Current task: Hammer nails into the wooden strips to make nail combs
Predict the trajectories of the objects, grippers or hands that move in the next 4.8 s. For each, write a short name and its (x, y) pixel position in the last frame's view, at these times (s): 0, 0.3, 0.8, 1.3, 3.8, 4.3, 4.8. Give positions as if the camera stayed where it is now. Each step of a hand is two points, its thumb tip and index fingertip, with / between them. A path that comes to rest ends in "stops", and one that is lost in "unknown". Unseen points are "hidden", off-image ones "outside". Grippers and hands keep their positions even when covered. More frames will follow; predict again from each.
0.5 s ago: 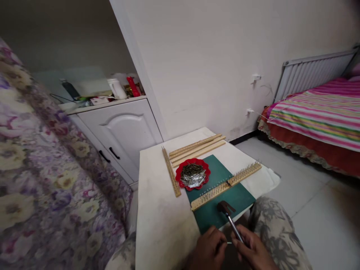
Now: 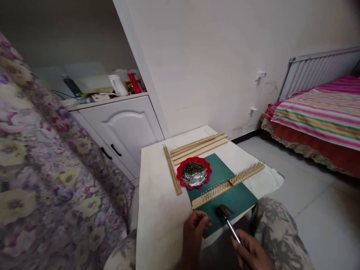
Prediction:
steel nail: (201, 218) (195, 198) (197, 197) (199, 198) hidden hidden hidden
left hand: (207, 217)/(208, 220) (196, 198)/(197, 201) (196, 198)/(199, 200) (197, 199)/(200, 200) (193, 184)/(194, 184) (193, 178)/(195, 178) (194, 184)/(192, 184)

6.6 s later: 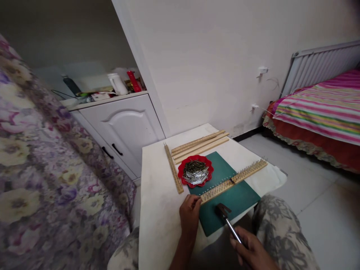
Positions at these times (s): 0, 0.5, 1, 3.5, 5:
claw hammer: (228, 221) (225, 219) (209, 208) (227, 217) (225, 237)
steel nail: hidden hidden hidden (199, 185) (194, 199)
left hand: (199, 199)/(202, 202) (200, 201)/(203, 202) (199, 203)/(202, 206) (201, 187)/(199, 185) (195, 200)/(196, 200)
right hand: (228, 239)/(232, 246) (228, 233)/(232, 246) (212, 216)/(218, 229) (232, 236)/(232, 239) (229, 257)/(232, 268)

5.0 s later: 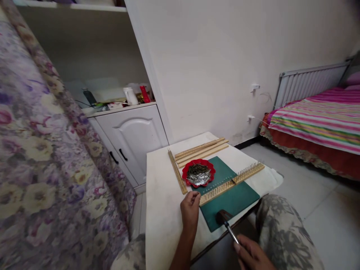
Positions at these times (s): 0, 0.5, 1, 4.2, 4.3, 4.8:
claw hammer: (228, 227) (226, 222) (224, 217) hidden (236, 213) (238, 215)
left hand: (200, 195)/(200, 197) (200, 195)/(202, 196) (201, 195)/(203, 197) (216, 222)/(218, 224) (225, 240)/(228, 240) (232, 239)/(231, 243)

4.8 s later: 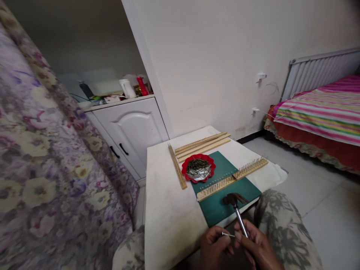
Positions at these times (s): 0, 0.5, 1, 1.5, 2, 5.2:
claw hammer: (237, 212) (230, 216) (230, 215) (229, 216) (211, 199) (229, 199)
steel nail: (228, 235) (199, 197) (200, 193) (202, 193) (201, 195) hidden
left hand: (230, 237)/(229, 240) (200, 199)/(200, 201) (199, 195)/(201, 197) (201, 194)/(203, 198) (200, 195)/(202, 200) (204, 192)/(208, 194)
right hand: (236, 231)/(235, 231) (233, 228)/(232, 238) (233, 228)/(233, 239) (232, 228)/(233, 239) (215, 207)/(214, 217) (227, 219)/(227, 219)

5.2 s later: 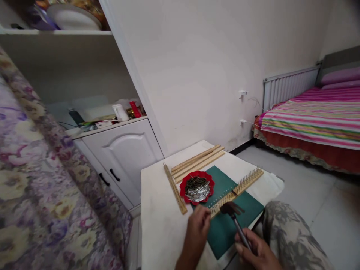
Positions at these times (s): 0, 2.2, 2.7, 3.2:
claw hammer: (236, 221) hidden (234, 237) hidden
steel nail: (210, 214) (202, 217) stops
left hand: (209, 216)/(212, 218) (201, 219)/(204, 221) (202, 221)/(205, 221) (202, 221)/(206, 223)

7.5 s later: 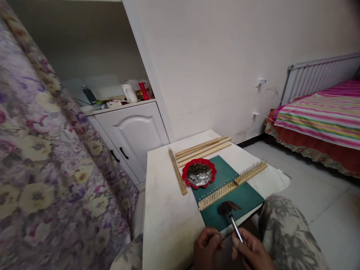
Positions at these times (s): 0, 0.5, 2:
claw hammer: (233, 221) (230, 222) (210, 211)
steel nail: (217, 235) (200, 205) (201, 206)
left hand: (219, 234)/(219, 238) (199, 206)/(202, 208) (200, 207)/(205, 207)
right hand: (232, 236)/(233, 244) (231, 239)/(233, 248) (213, 220)/(217, 233)

